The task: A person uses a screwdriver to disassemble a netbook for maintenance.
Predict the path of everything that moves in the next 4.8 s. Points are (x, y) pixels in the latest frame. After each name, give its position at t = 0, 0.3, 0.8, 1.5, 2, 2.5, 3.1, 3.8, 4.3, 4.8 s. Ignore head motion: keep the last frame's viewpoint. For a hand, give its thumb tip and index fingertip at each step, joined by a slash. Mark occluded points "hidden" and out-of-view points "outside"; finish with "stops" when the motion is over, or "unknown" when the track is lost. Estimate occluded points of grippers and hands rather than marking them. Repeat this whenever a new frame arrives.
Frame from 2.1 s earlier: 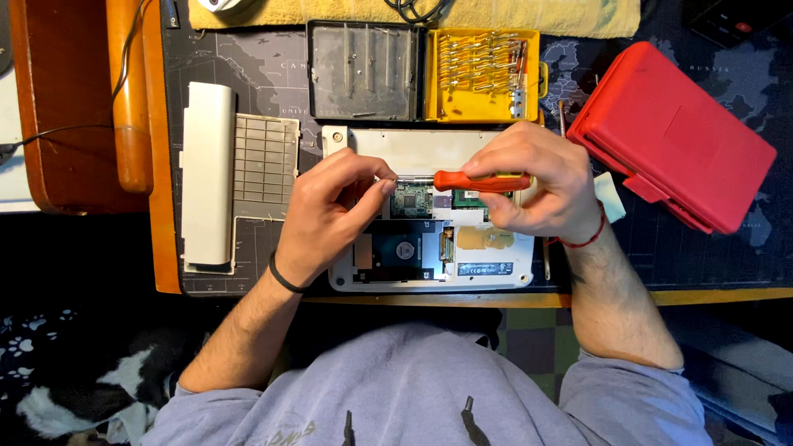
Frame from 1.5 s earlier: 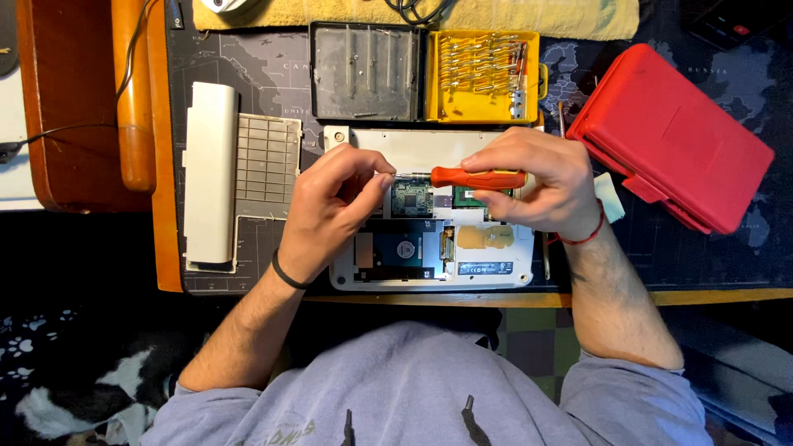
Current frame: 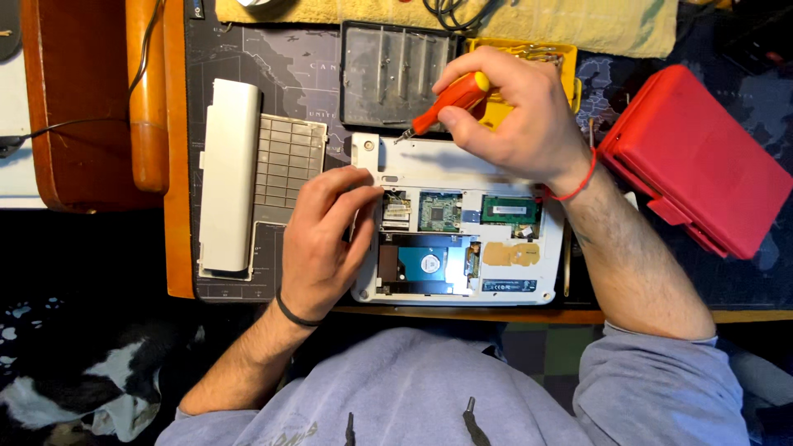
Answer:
red and yellow screwdriver: (449, 103) (432, 100) (427, 103) (420, 110) (420, 113) (390, 128) (407, 97) (439, 125) (438, 121) (481, 113)
tiny screw: (396, 141) (386, 138) (384, 137) (381, 137) (383, 139) hidden hidden hidden hidden (416, 156)
left hand: (370, 205)/(377, 189) (361, 206)/(374, 191) (367, 203)/(373, 189) (367, 203)/(373, 189) (368, 204)/(374, 190) (365, 203)/(373, 189) (366, 203)/(372, 189) (380, 203)/(378, 168) (382, 205)/(375, 168) (382, 189)/(379, 151)
right hand: (451, 110)/(443, 88) (428, 111)/(425, 87) (419, 114)/(417, 89) (409, 119)/(410, 98) (409, 120)/(410, 102) (385, 135)/(360, 101) (394, 117)/(390, 77) (433, 142)/(438, 106) (432, 142)/(435, 104) (481, 116)/(498, 79)

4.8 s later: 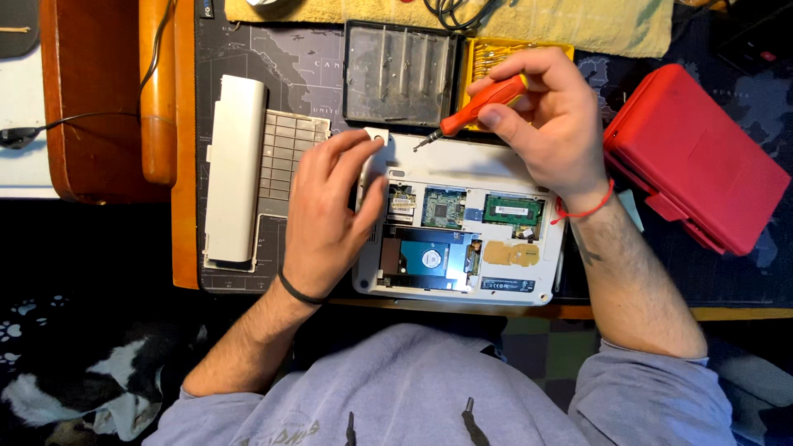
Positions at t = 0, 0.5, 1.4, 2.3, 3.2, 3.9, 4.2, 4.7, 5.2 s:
red and yellow screwdriver: (478, 107) (487, 118) (483, 122) (478, 119) (487, 129) (482, 147) (478, 150) (459, 166) (461, 172)
tiny screw: (415, 149) (414, 165) (413, 163) (406, 158) (409, 158) (411, 163) stops
left hand: (382, 180)/(379, 144) (406, 171)/(412, 152) (406, 169)/(404, 173) (406, 168)/(413, 155) (404, 164)/(405, 163) (409, 169)/(408, 163) (404, 164)/(404, 159) (401, 163)/(406, 157) (403, 169)/(408, 165)
right hand: (478, 109)/(495, 74) (502, 119)/(508, 85) (497, 128)/(506, 89) (492, 118)/(498, 90) (499, 137)/(514, 98) (488, 159)/(506, 127) (480, 161)/(496, 130) (480, 185)/(478, 177) (498, 207)/(491, 193)

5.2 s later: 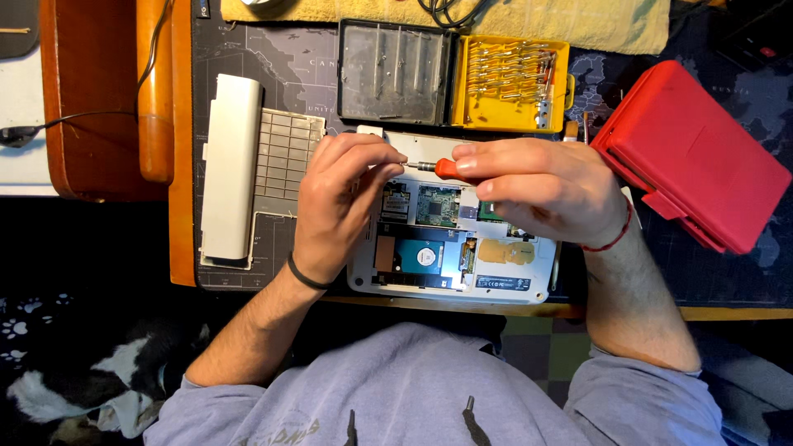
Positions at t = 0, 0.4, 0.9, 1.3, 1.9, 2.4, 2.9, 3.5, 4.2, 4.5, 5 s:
red and yellow screwdriver: (452, 170) (446, 176) (456, 170) (457, 168) (455, 133) (449, 128) (444, 126) (441, 125) (429, 116) (422, 126) (414, 131)
tiny screw: (404, 164) (402, 166) (405, 165) (400, 162) (415, 142) (413, 140) (411, 140) (413, 140) (415, 139) (411, 142) hidden
left hand: (396, 167)/(402, 163) (396, 166)/(401, 162) (397, 168)/(402, 162) (398, 169)/(405, 153) (375, 163)/(374, 133) (374, 166)/(375, 135) (373, 167)/(376, 138) (363, 168)/(377, 140) (370, 170)/(384, 131) (374, 176)/(383, 141) (371, 178)/(379, 144)
right hand: (490, 204)/(482, 190) (487, 214)/(477, 210) (485, 194)/(481, 190) (488, 194)/(485, 180) (465, 132)/(451, 122) (461, 125)/(442, 116) (456, 124)/(437, 111) (450, 125)/(431, 116) (431, 127)/(413, 103) (427, 135)/(407, 110) (418, 140)/(396, 116)

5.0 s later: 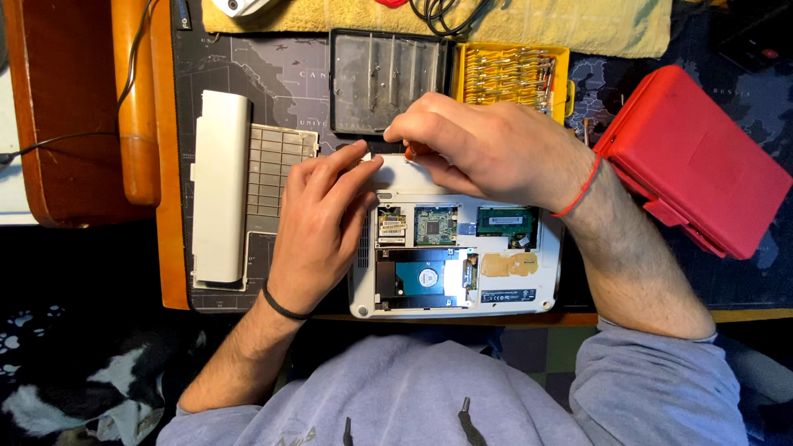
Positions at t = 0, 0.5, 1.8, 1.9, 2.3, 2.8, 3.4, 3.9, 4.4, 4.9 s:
red and yellow screwdriver: (414, 149) (409, 148) (411, 159) (410, 156) (412, 153) (410, 157) (410, 147) (412, 167) (410, 157) (408, 148)
left hand: (369, 195)/(377, 160) (372, 195)/(372, 164) (370, 201)/(373, 174) (368, 204)/(373, 178) (369, 206)/(373, 190) stops
right hand: (417, 157)/(395, 134) (419, 150)/(374, 118) (408, 173)/(385, 141) (413, 159)/(383, 138) (424, 155)/(384, 134) (407, 163)/(378, 139) (412, 151)/(380, 120) (400, 189)/(379, 159) (419, 161)/(374, 137) (414, 166)/(376, 160)

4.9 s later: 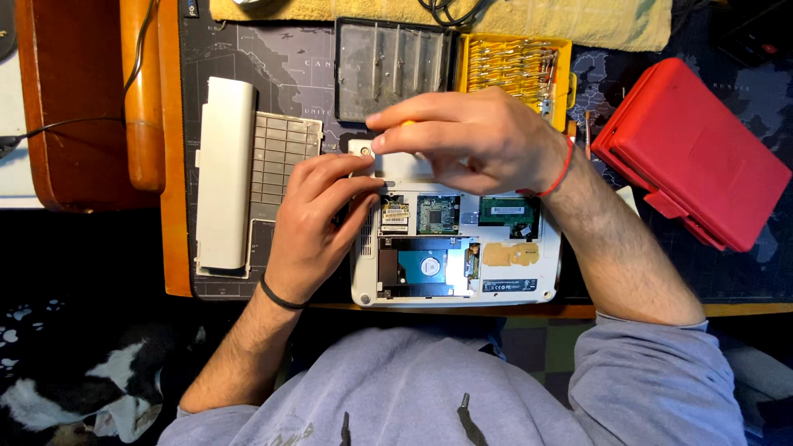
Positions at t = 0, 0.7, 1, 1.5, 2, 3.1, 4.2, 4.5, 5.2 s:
red and yellow screwdriver: (411, 134) (419, 133) (416, 135) (416, 133) (416, 134) (427, 130) (424, 146) (424, 146) (420, 128)
right hand: (417, 153)/(381, 145) (419, 135)/(395, 109) (413, 133)/(388, 105) (418, 129)/(392, 102) (431, 133)/(385, 109) (427, 131)/(401, 111) (424, 149)/(396, 129) (424, 158)/(387, 125) (412, 140)/(387, 101)

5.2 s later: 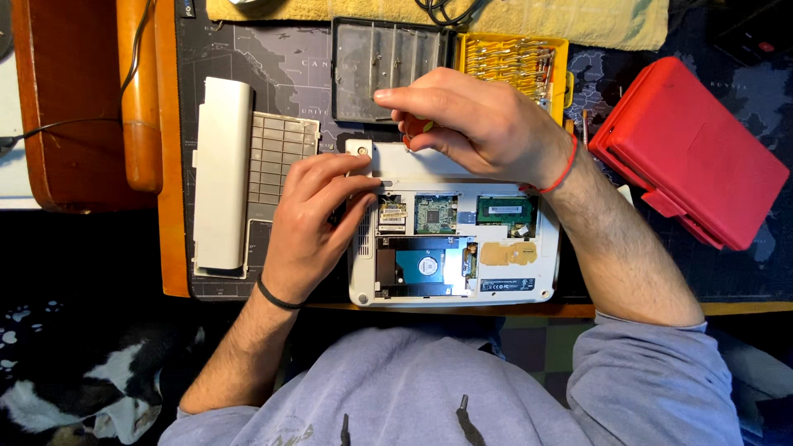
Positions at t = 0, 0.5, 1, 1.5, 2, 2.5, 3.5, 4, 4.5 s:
red and yellow screwdriver: (416, 126) (412, 125) (412, 139) (418, 133) (408, 134) (406, 142) (409, 143) (418, 134) (418, 134)
right hand: (409, 139)/(384, 99) (417, 134)/(377, 85) (438, 138)/(381, 120) (407, 137)/(379, 109) (425, 136)/(378, 97) (409, 137)/(369, 120) (411, 139)/(374, 118) (437, 135)/(382, 113) (427, 138)/(381, 117)

